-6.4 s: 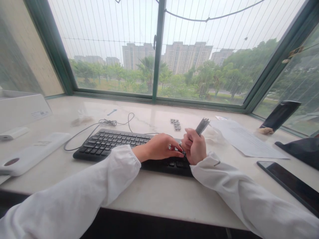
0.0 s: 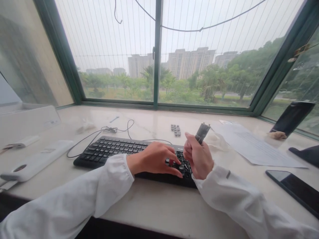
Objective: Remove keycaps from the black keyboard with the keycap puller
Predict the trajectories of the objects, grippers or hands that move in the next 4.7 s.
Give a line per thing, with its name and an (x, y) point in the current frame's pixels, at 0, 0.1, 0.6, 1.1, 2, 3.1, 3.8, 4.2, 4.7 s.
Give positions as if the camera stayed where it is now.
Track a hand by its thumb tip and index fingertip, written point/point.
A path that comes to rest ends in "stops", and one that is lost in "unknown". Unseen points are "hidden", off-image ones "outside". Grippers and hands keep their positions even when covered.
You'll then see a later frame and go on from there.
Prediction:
gray keycap puller: (200, 136) (198, 138) (195, 141) (193, 141) (188, 151) (191, 151) (195, 159) (187, 146) (186, 147)
left hand: (182, 178)/(181, 166) (181, 178)/(180, 167) (182, 178)/(179, 167) (180, 172)/(180, 166) (178, 168)/(172, 166) (180, 169)/(178, 167) (181, 168)/(177, 166) (177, 147)/(175, 148) (173, 143)/(173, 145)
right hand: (185, 132)/(193, 147) (184, 134)/(190, 149) (181, 138)/(186, 153) (177, 138)/(184, 155) (172, 149)/(179, 164) (175, 146)/(180, 161) (176, 149)/(184, 164) (180, 147)/(177, 141) (182, 146)/(176, 142)

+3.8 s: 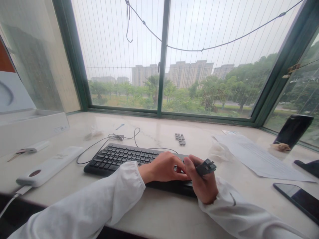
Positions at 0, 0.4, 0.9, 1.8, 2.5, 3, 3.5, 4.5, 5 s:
gray keycap puller: (204, 169) (194, 155) (192, 156) (193, 157) (194, 144) (196, 141) (196, 141) (195, 142) (204, 137)
small black keycap: hidden (184, 155) (181, 152) (181, 152) (169, 142) (172, 138) (176, 138) (175, 139) hidden
left hand: (189, 178)/(184, 176) (185, 157)/(182, 157) (181, 152)/(180, 154) (181, 154)/(181, 150) (169, 145)/(167, 144) (173, 139)/(172, 138) (176, 140)/(175, 139) (176, 140)/(176, 139) (186, 153)/(183, 152)
right hand: (185, 159)/(193, 174) (187, 156)/(184, 151) (188, 156)/(182, 151) (188, 156)/(184, 151) (192, 144)/(191, 143) (196, 142)/(197, 145) (196, 142)/(196, 145) (195, 143)/(196, 146) (198, 134)/(200, 145)

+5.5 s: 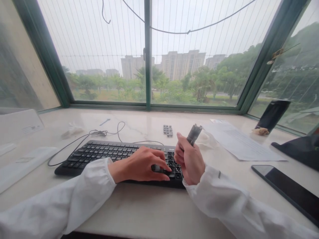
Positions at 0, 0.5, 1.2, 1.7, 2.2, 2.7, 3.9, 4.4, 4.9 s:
gray keycap puller: (193, 136) (189, 141) (181, 157) (182, 173) (196, 156) (179, 153) (176, 149) stops
left hand: (168, 181)/(170, 172) (167, 178)/(169, 172) (169, 178)/(168, 173) (168, 178)/(167, 174) (169, 179)/(170, 173) (171, 180)/(165, 171) (169, 174)/(168, 174) stops
right hand: (176, 132)/(185, 149) (172, 138)/(178, 155) (163, 155)/(169, 172) (161, 165)/(165, 182) (177, 141)/(189, 161) (168, 143)/(180, 158) (168, 141)/(178, 155) stops

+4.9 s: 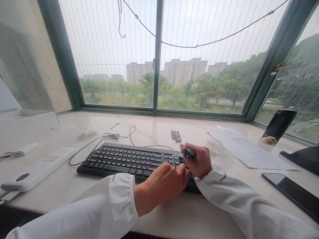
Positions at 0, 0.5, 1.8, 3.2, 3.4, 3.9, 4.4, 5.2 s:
gray keycap puller: (188, 153) (188, 152) (188, 153) (183, 154) (184, 153) (183, 154) (192, 137) (190, 138)
wide black keycap: hidden hidden hidden (171, 148) (171, 148) (171, 150) (168, 142) (170, 139)
left hand: (181, 176)/(182, 177) (189, 186)/(181, 174) (185, 183)/(179, 174) (172, 152)/(173, 147) (172, 153)/(174, 142) (172, 152)/(171, 149) (167, 143)/(165, 142) (172, 140)/(170, 139)
right hand: (181, 147)/(191, 159) (180, 147)/(189, 158) (181, 148)/(188, 159) (182, 157)/(176, 152) (184, 156)/(176, 148) (183, 157)/(176, 149) (193, 138)/(193, 139) (193, 139)/(192, 142)

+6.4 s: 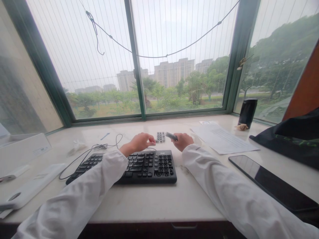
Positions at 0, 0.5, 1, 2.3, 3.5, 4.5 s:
gray keycap puller: (172, 137) (175, 130) (167, 135) (165, 134) (160, 135) (155, 142)
left hand: (155, 144)/(154, 145) (156, 160)/(157, 156) (156, 158)/(157, 157) stops
right hand: (173, 138)/(173, 141) (166, 129)/(171, 139) (158, 133)/(164, 142) (156, 132)/(163, 143) (151, 136)/(158, 144) (146, 143)/(153, 152)

